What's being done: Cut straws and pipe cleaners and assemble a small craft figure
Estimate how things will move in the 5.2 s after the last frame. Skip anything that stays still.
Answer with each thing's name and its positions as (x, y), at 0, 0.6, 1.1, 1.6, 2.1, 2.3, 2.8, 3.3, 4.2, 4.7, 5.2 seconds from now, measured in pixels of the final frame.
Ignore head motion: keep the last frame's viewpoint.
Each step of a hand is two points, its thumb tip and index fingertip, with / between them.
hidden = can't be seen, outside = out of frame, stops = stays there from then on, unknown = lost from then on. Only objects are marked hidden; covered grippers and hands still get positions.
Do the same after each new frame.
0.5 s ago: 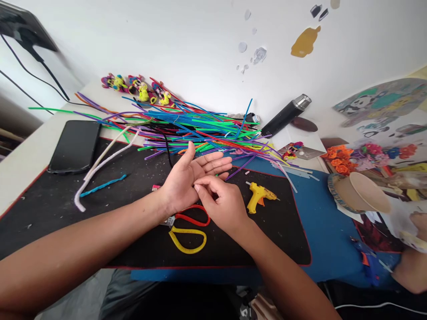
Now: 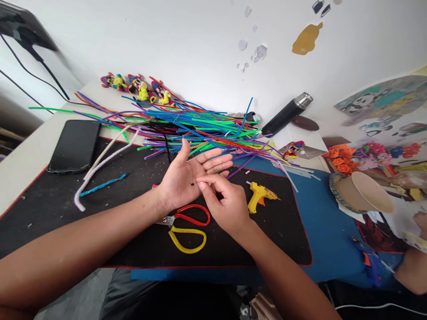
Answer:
left hand: (188, 137)/(220, 150) (187, 137)/(220, 150) (188, 136)/(220, 151) (189, 136)/(222, 150) (192, 138)/(223, 153) (192, 138)/(223, 153) (191, 138)/(223, 155) (194, 140)/(223, 157) (196, 142)/(222, 159) (203, 150)/(212, 166) (224, 174)/(210, 180)
right hand: (202, 184)/(194, 183) (199, 188)/(190, 185) (200, 187)/(191, 185) (208, 186)/(200, 183) (211, 186)/(205, 184) (209, 185)/(203, 183) (204, 185)/(201, 183) (204, 186)/(200, 185) (202, 188)/(199, 189) (211, 177)/(212, 181) (217, 178)/(217, 182)

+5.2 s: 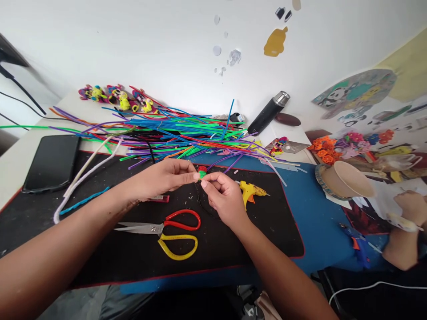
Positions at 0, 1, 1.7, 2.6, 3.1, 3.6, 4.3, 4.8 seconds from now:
pink-red lighter: (159, 198) (159, 198) (159, 198) (148, 204) (146, 209) (181, 180) (205, 164) (200, 168)
left hand: (206, 176)/(195, 183) (206, 175)/(197, 177) (200, 166)/(190, 170) (168, 128)/(148, 146) (176, 134)/(156, 150) (180, 139)/(168, 152) (200, 168)/(190, 173) (197, 169)/(189, 178)
right hand: (200, 181)/(203, 185) (200, 180)/(203, 184) (190, 196)/(190, 196) (153, 207)/(159, 200) (145, 214)/(154, 207) (173, 185)/(180, 187) (197, 165)/(203, 173) (192, 171)/(197, 177)

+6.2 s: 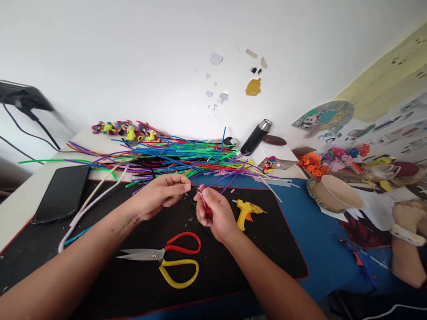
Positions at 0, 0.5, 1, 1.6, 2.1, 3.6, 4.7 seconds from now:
pink-red lighter: (205, 203) (201, 197) (203, 208) (199, 204) (192, 201) (193, 196) (156, 217)
left hand: (195, 185)/(188, 190) (193, 183)/(186, 188) (192, 183)/(184, 188) (192, 184)/(184, 188) (192, 187)/(185, 190) (191, 189)/(187, 193) (187, 181)/(180, 185)
right hand: (203, 188)/(195, 200) (196, 195)/(193, 201) (201, 193)/(191, 209) (198, 192)/(193, 210) (182, 197)/(196, 213) (184, 196)/(196, 211) (151, 225)/(155, 217)

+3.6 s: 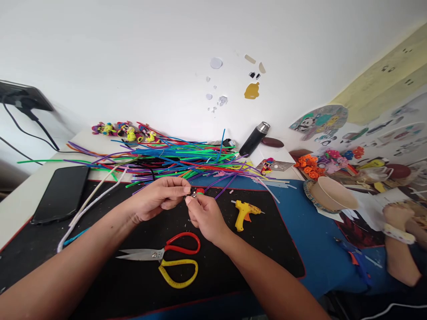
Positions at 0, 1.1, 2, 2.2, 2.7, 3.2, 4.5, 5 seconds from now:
pink-red lighter: (194, 196) (157, 217) (146, 221) stops
tiny black bead: hidden hidden hidden hidden hidden (174, 189) (176, 204) (175, 204)
left hand: (192, 189)/(187, 194) (187, 181)/(180, 185) (195, 189)/(188, 194) (195, 190)/(189, 196) (189, 172)/(187, 185) (160, 160)/(183, 163) (155, 175)/(181, 173) (155, 175)/(181, 173)
right hand: (184, 196)/(196, 211) (151, 225)/(155, 217) (192, 193)/(193, 191) (193, 194)/(194, 192) (194, 194)/(196, 195) (185, 200)/(186, 201) (190, 196)/(186, 198) (184, 202)/(181, 203)

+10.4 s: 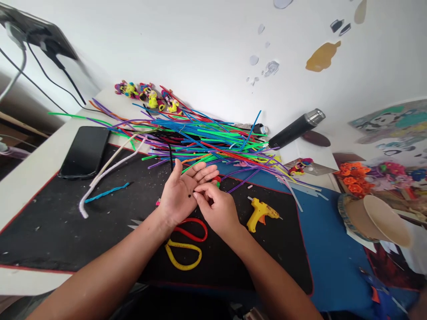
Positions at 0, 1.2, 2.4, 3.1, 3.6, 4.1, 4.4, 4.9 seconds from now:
yellow hot glue gun: (261, 211) (261, 211) (261, 211) (261, 211) (261, 211) (261, 211) (261, 209) (254, 180)
tiny black bead: (193, 191) (198, 218) (208, 216) (222, 208) (235, 213) (269, 233) (264, 236) (255, 239)
left hand: (179, 156)/(203, 165) (185, 163)/(181, 176) (177, 182)/(175, 180) (191, 192)/(188, 192) (220, 201)/(218, 202) (252, 224)/(251, 219) (250, 219)/(248, 216) (258, 196)/(245, 195)
right hand: (197, 194)/(194, 194) (201, 222)/(197, 222) (208, 219)/(207, 219) (224, 210)/(221, 210) (240, 215)/(235, 214) (275, 234)/(265, 232) (269, 237)/(259, 235) (260, 240)/(251, 238)

